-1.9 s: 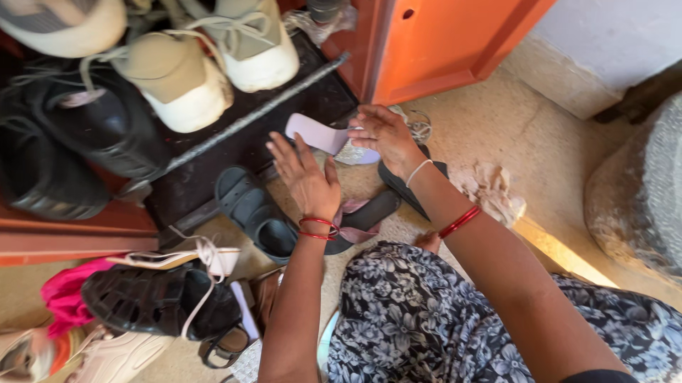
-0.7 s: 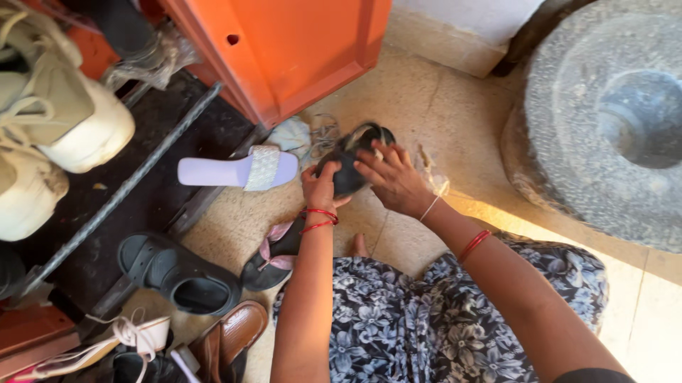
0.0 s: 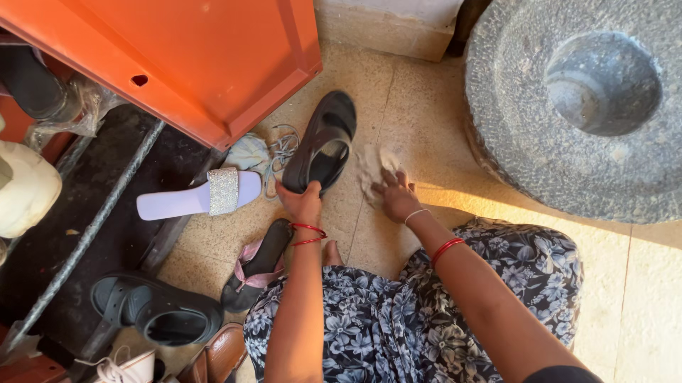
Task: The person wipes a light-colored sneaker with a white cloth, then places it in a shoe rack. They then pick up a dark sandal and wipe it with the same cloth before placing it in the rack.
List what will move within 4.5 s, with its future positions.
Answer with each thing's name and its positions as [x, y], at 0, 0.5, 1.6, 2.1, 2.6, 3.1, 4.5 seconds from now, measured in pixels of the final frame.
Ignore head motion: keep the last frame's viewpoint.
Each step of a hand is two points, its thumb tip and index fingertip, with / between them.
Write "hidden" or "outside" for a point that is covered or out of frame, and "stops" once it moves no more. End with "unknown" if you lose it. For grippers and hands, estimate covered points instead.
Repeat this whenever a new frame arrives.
dark grey clog sandal: [321, 144] [437, 79] [662, 90] [616, 87] [554, 106] [610, 89] [544, 114]
white cloth: [375, 170] [460, 170] [543, 96] [528, 85] [605, 81] [511, 95] [575, 74]
left hand: [315, 178]/[274, 177] [392, 140]/[347, 103] [498, 138]/[516, 81] [481, 150]/[487, 81] [464, 143]/[474, 82] [469, 147]/[484, 86] [483, 157]/[483, 90]
right hand: [386, 205]/[371, 184] [467, 174]/[468, 156] [514, 141]/[511, 107] [519, 114]/[530, 86] [599, 104]/[602, 75] [502, 140]/[498, 107] [561, 108]/[561, 83]

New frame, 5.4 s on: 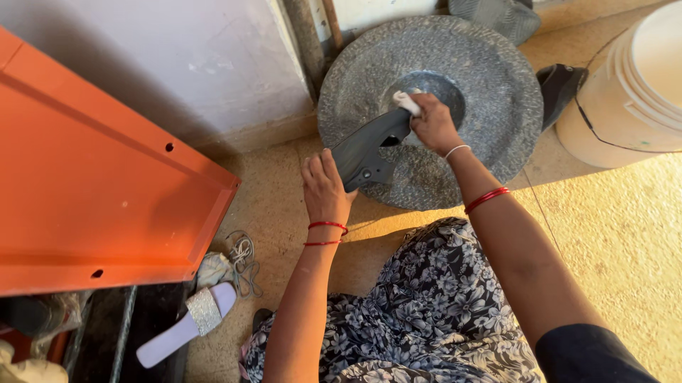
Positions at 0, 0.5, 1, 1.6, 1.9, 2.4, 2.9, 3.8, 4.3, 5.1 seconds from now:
dark grey clog sandal: [365, 152] [357, 151] [361, 119] [361, 119] [363, 131] [309, 160] [304, 179] [323, 175] [328, 162] [357, 154]
white cloth: [406, 102] [406, 110] [402, 86] [323, 141] [316, 149] [316, 125] [305, 146] [353, 134] [345, 117] [394, 112]
left hand: [356, 188]/[327, 148] [359, 177]/[312, 150] [386, 143]/[344, 102] [356, 155]/[334, 132] [351, 175]/[326, 148] [308, 187]/[289, 146] [323, 185]/[302, 164] [318, 194]/[293, 158] [328, 186]/[311, 148] [334, 189]/[318, 163]
right hand: [415, 121]/[407, 99] [408, 130]/[400, 108] [399, 124]/[385, 104] [344, 172]/[318, 160] [329, 174]/[311, 171] [343, 142]/[318, 131] [337, 163]/[304, 154] [357, 142]/[342, 133] [360, 147]/[338, 133] [403, 125]/[387, 114]

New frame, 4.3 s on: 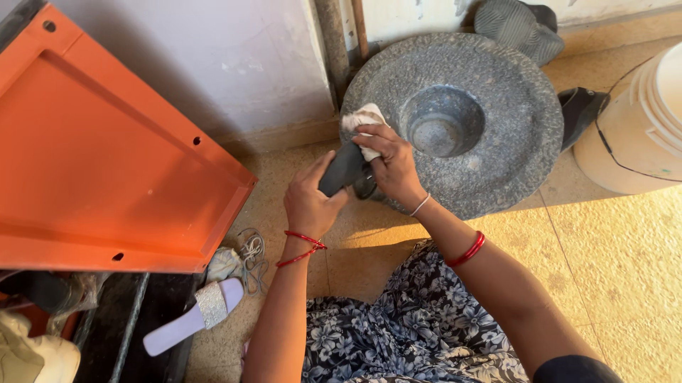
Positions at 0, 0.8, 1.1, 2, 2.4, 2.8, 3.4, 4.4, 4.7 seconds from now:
dark grey clog sandal: [346, 168] [374, 162] [390, 144] [353, 163] [360, 167] [350, 172] [359, 161] [333, 155] [312, 161]
white cloth: [365, 126] [412, 125] [353, 140] [389, 129] [433, 146] [379, 147] [410, 126] [351, 137] [328, 167]
left hand: [345, 191]/[331, 154] [349, 196]/[335, 169] [353, 196]/[340, 161] [348, 189]/[334, 164] [333, 193]/[327, 174] [346, 190]/[336, 172] [343, 188]/[323, 167] [359, 175]/[319, 133] [335, 187]/[306, 154]
right hand: [378, 156]/[358, 141] [420, 138]/[404, 126] [363, 173]/[346, 165] [395, 152]/[379, 134] [435, 149]/[432, 133] [390, 173]/[379, 154] [406, 166]/[394, 140] [357, 152]/[353, 141] [335, 185]/[331, 180]

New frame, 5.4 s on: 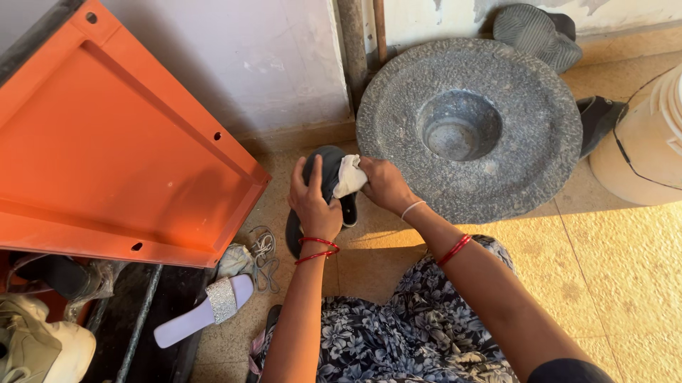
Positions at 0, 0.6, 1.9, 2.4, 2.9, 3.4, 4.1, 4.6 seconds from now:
dark grey clog sandal: [325, 186] [323, 189] [325, 177] [339, 176] [338, 172] [349, 168] [352, 140] [398, 140]
white cloth: [350, 176] [334, 170] [347, 177] [364, 183] [366, 170] [371, 187] [403, 137] [426, 92]
left hand: [331, 200]/[317, 155] [314, 191]/[271, 157] [329, 167]/[293, 159] [343, 173]/[310, 160] [340, 167]/[309, 150] [352, 153]/[328, 141] [340, 160]/[308, 140] [409, 142]/[376, 110]
right hand: [358, 184]/[357, 169] [347, 181]/[349, 166] [366, 195]/[348, 180] [376, 210]/[364, 204] [368, 168]/[361, 165] [377, 204]/[371, 196] [401, 138]/[396, 139] [426, 90]/[433, 83]

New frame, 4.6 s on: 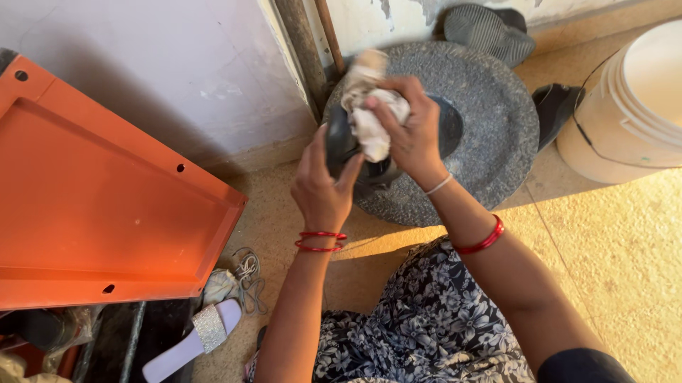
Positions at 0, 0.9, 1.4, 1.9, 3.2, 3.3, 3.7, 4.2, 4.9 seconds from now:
dark grey clog sandal: [352, 154] [366, 149] [383, 165] [364, 155] [306, 170] [317, 177] [321, 185] [311, 166] [337, 164]
white cloth: [371, 106] [396, 156] [367, 135] [370, 137] [322, 192] [336, 184] [325, 133] [317, 188] [337, 151]
left hand: [362, 155]/[326, 128] [399, 158]/[353, 110] [404, 169]/[369, 130] [397, 160]/[346, 114] [314, 158]/[291, 141] [324, 164]/[300, 140] [310, 172]/[291, 151] [285, 148]/[267, 136] [319, 170]/[293, 156]
right hand: [370, 105]/[377, 97] [390, 140]/[396, 136] [356, 106]/[372, 104] [373, 125]/[384, 127] [332, 183]/[327, 166] [324, 161]/[326, 150] [326, 117]/[331, 111] [312, 189]/[317, 181] [343, 159]/[339, 141]

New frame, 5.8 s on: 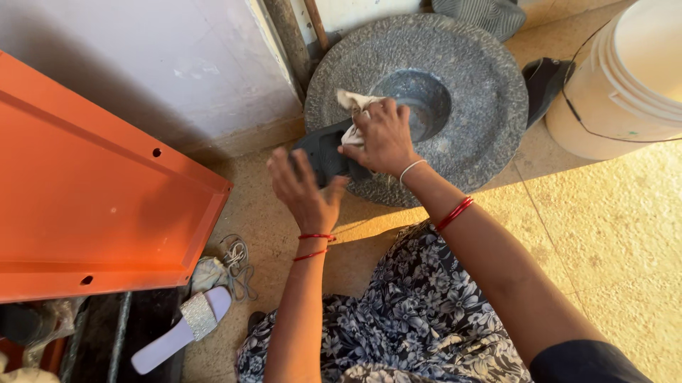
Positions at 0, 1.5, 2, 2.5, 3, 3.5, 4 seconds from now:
dark grey clog sandal: [328, 154] [352, 138] [342, 143] [347, 128] [337, 129] [347, 128] [338, 142]
white cloth: [355, 115] [357, 156] [415, 134] [325, 141] [375, 135] [366, 150] [355, 115]
left hand: [342, 172]/[299, 147] [359, 174]/[330, 136] [355, 173]/[304, 142] [334, 172]/[312, 147] [347, 170]/[299, 144] [350, 160]/[320, 120] [346, 144]/[326, 129]
right hand: [347, 151]/[358, 119] [379, 155]/[374, 157] [423, 130]/[416, 119] [343, 172]/[333, 161] [378, 150]/[374, 144] [367, 157]/[361, 149] [366, 145]/[368, 127]

